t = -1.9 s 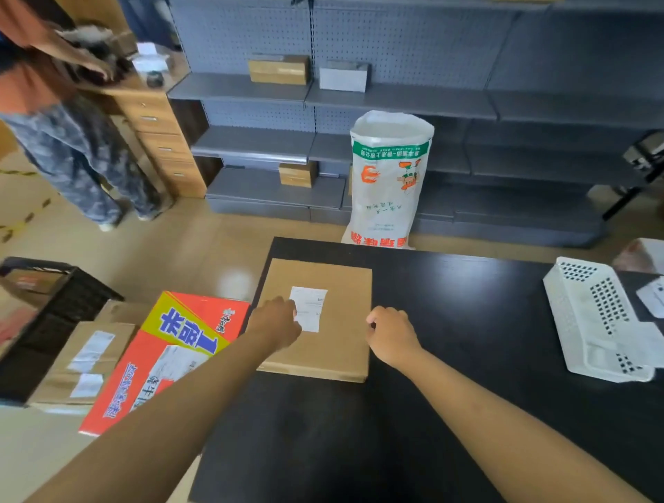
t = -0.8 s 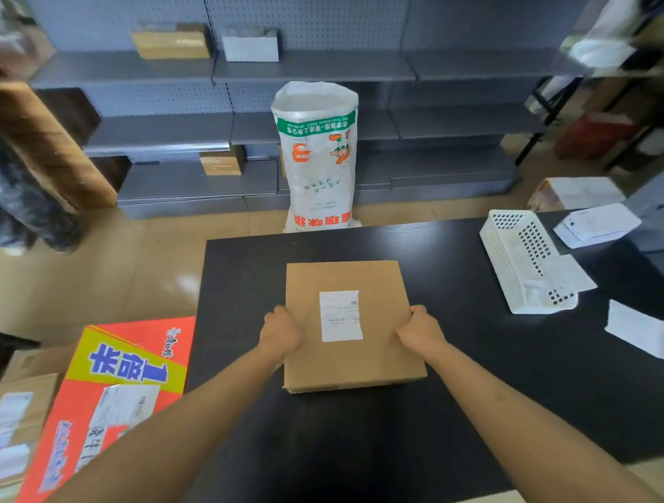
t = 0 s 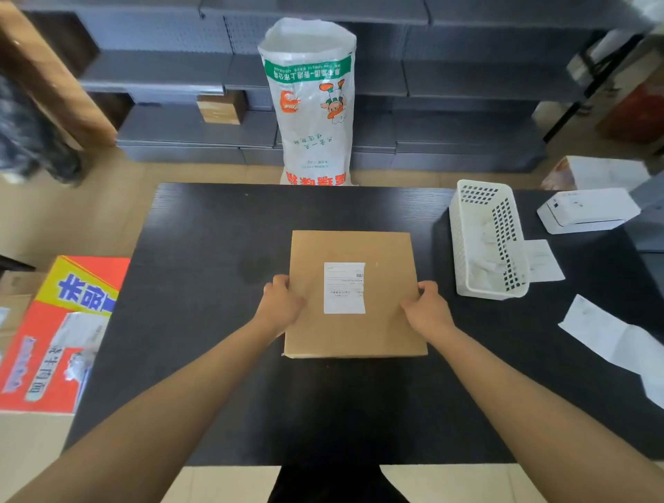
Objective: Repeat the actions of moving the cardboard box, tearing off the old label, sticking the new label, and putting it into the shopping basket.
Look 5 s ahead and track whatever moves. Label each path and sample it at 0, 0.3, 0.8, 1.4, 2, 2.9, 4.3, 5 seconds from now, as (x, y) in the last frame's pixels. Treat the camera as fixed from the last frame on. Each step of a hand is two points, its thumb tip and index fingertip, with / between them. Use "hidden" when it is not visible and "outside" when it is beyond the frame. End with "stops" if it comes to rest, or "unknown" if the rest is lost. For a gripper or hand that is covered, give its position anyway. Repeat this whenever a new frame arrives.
old white shipping label: (344, 287) (345, 289) (344, 289) (344, 289) (342, 293) (342, 295) (355, 303) (393, 255)
left hand: (298, 293)/(288, 279) (300, 295)/(289, 279) (324, 267)/(322, 251) (306, 277)/(292, 268) (304, 277)/(288, 269) (301, 277)/(284, 271) (299, 277)/(282, 269) (306, 277)/(282, 256)
right hand: (407, 299)/(415, 289) (406, 297)/(417, 290) (375, 291)/(372, 267) (332, 263)/(325, 257) (335, 263)/(328, 263) (356, 275)/(342, 269) (390, 297)/(378, 293) (415, 246)/(416, 250)

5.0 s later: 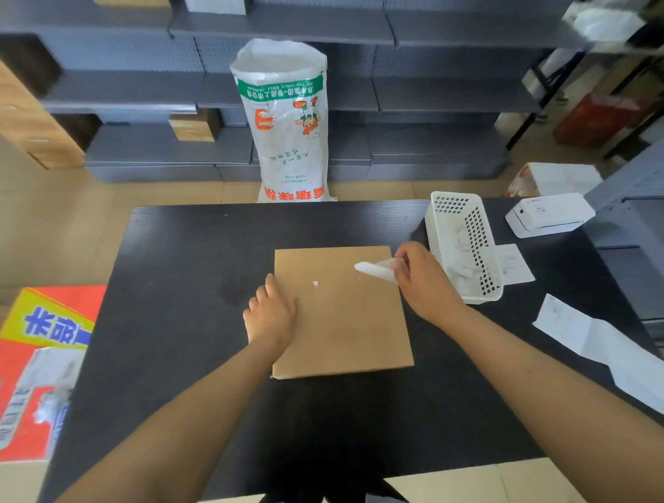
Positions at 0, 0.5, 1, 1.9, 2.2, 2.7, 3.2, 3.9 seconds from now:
old white shipping label: (376, 270) (439, 262) (508, 252) hidden hidden (474, 282) stops
white perforated plastic basket: (464, 247) (464, 247) (464, 247) (447, 247) (448, 245) (452, 247) (445, 246) (445, 246)
left hand: (291, 295)/(266, 275) (318, 255)/(321, 235) (403, 241)/(396, 227) (421, 247)/(416, 235) (423, 251)/(418, 236) (450, 240)/(444, 226) (540, 263)/(528, 248) (581, 291)/(566, 279)
right hand: (396, 259)/(397, 263) (457, 260)/(459, 259) (512, 255)/(518, 247) (465, 270)/(464, 268) (469, 259)/(469, 260) (499, 251)/(495, 238) (594, 257)/(588, 242) (626, 280)/(614, 267)

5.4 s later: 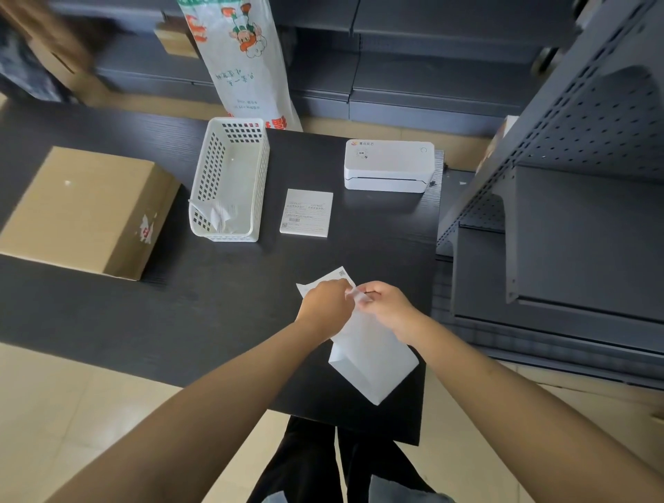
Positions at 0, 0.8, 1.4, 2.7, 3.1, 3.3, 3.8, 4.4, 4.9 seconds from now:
new white shipping label: (330, 282) (330, 258) (276, 222) (210, 241) (95, 235) (79, 207) (67, 197) (67, 197) (76, 201)
white label backing strip: (365, 344) (368, 326) (379, 330) (363, 280) stops
left hand: (345, 292)/(349, 286) (306, 269)/(311, 281) (249, 229)/(256, 236) (124, 255)/(130, 235) outside/(3, 236) outside outside/(2, 173) (20, 191)/(43, 176) (48, 203)/(68, 179)
right hand: (358, 299)/(350, 294) (381, 308)/(374, 311) (404, 308)/(399, 310) (217, 236)/(227, 232) (105, 233)/(116, 229) (85, 206)/(105, 207) (66, 191)/(79, 194) (82, 195)/(99, 198) (82, 190)/(112, 190)

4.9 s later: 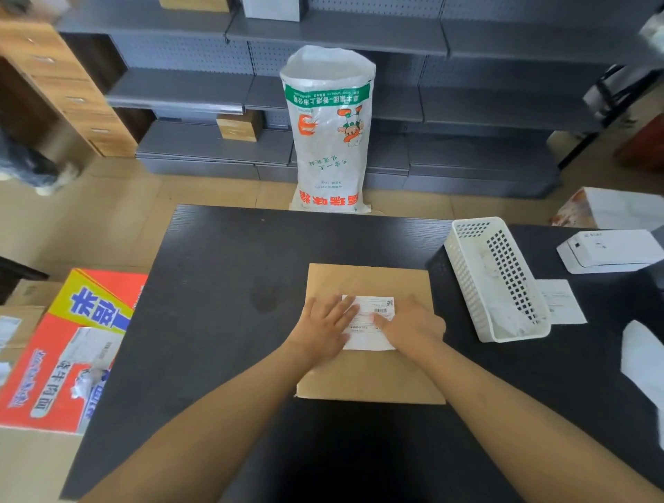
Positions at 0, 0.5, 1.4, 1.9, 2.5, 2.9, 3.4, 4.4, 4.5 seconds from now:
flat brown cardboard box: (370, 332) (370, 332) (370, 332) (368, 331) (414, 239) (599, 306) outside outside outside
new white shipping label: (369, 323) (361, 323) (368, 323) (367, 322) (419, 219) (631, 285) outside outside outside
left hand: (348, 330)/(355, 299) (346, 334)/(352, 301) (331, 315)/(328, 281) (325, 320)/(305, 317) (365, 210)/(337, 214) (570, 234)/(530, 222) outside outside outside
right hand: (376, 310)/(399, 305) (369, 331)/(380, 295) (395, 314)/(403, 287) (413, 328)/(427, 330) (483, 226)/(485, 235) outside outside outside outside

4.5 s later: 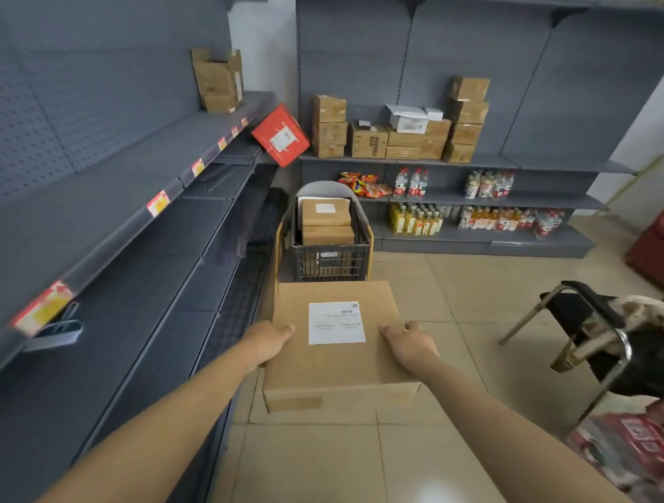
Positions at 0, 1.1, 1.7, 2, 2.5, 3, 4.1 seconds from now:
flat brown cardboard box: (338, 342) (334, 212) (331, 210) (329, 220) (328, 223) (328, 240) (329, 236)
new white shipping label: (336, 323) (333, 203) (330, 210) (328, 222) (328, 227) hidden hidden
left hand: (294, 323)/(282, 334) (310, 201)/(304, 208) (311, 210)/(302, 205) (312, 216)/(298, 212) (306, 212)/(305, 227) (311, 234)/(300, 239) (309, 234)/(302, 231)
right hand: (384, 322)/(404, 326) (355, 204)/(365, 213) (347, 213)/(355, 216) (359, 226)/(357, 229) (353, 212)/(348, 221) (340, 234)/(348, 243) (353, 234)/(353, 236)

